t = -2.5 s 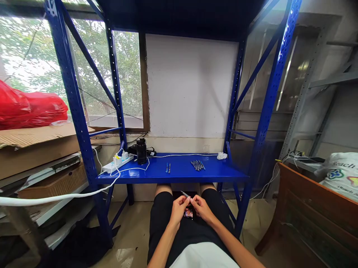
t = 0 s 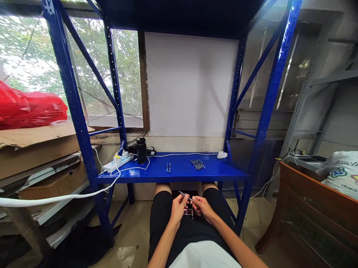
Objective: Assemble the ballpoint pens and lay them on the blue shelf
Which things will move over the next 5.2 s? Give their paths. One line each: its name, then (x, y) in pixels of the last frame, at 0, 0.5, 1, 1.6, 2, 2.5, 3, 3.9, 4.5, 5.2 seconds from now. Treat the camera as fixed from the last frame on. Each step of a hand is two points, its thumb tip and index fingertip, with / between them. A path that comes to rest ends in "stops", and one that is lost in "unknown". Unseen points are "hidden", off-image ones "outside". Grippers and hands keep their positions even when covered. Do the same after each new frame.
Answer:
left hand: (189, 195)/(190, 196) (181, 191)/(182, 190) (182, 192)/(183, 189) (183, 191)/(184, 195) (181, 192)/(183, 194) (181, 192)/(182, 194) (181, 192)/(182, 194) (184, 193)/(184, 196) stops
right hand: (194, 196)/(191, 204) (183, 212)/(185, 212) (185, 214)/(187, 212) (189, 199)/(190, 198) (190, 199)/(188, 198) (189, 202)/(188, 201) (189, 202)/(190, 204) (193, 195)/(190, 207) (192, 196)/(191, 199) (192, 197)/(191, 203)

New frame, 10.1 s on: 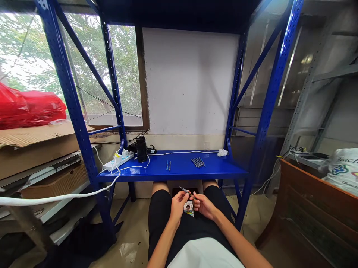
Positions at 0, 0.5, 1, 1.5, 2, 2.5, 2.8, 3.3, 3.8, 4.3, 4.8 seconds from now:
blue ballpoint pen: (187, 192) (176, 186) (177, 185) (174, 184) (184, 185) (176, 167) (177, 166) (168, 190) (183, 172) (197, 165) (198, 167)
left hand: (189, 194)/(190, 193) (178, 190)/(177, 188) (179, 190)/(178, 188) (177, 188)/(178, 184) (186, 191)/(187, 188) (180, 191)/(183, 194) (178, 191)/(180, 192) (171, 190)/(174, 189) (186, 193)/(189, 193) (177, 191)/(180, 195) (177, 191)/(180, 195)
right hand: (194, 192)/(191, 200) (188, 212)/(191, 212) (190, 215)/(191, 211) (193, 205)/(191, 208) (184, 199)/(185, 201) (174, 172)/(178, 175) (178, 176)/(180, 177) (176, 198)/(176, 198) (193, 163)/(190, 167) (209, 159)/(204, 166) (204, 162)/(200, 165)

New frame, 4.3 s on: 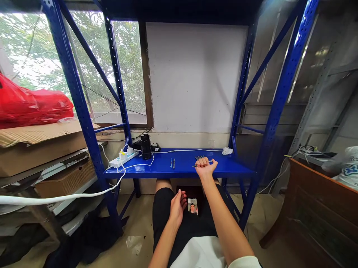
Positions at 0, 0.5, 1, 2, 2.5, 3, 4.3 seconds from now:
blue ballpoint pen: (202, 164) (204, 165) (185, 156) (175, 162) stops
blue ballpoint pen: hidden hidden hidden hidden (197, 157) (197, 147) (190, 185)
left hand: (182, 189)/(184, 193) (182, 189)/(185, 193) (181, 190)/(184, 194) (183, 191)/(186, 195) (183, 191)/(186, 195) (182, 190)/(185, 194) (189, 184)/(191, 184)
right hand: (214, 157)/(209, 165) (209, 160)/(205, 164) (180, 159)/(181, 157) (198, 162)/(199, 160) (197, 160)/(198, 160) (198, 154)/(199, 156) (196, 188)/(195, 195)

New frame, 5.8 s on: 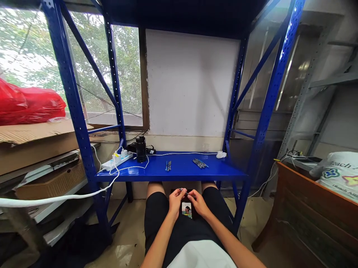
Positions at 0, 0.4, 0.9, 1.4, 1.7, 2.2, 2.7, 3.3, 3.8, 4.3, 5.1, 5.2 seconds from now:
left hand: (186, 190)/(186, 190) (186, 190)/(185, 190) (185, 190)/(184, 189) (181, 187)/(180, 187) (180, 187)/(179, 187) (183, 188)/(182, 188) (182, 188)/(181, 187) (181, 187)/(180, 186) (183, 189)/(183, 188) (188, 191)/(187, 190) stops

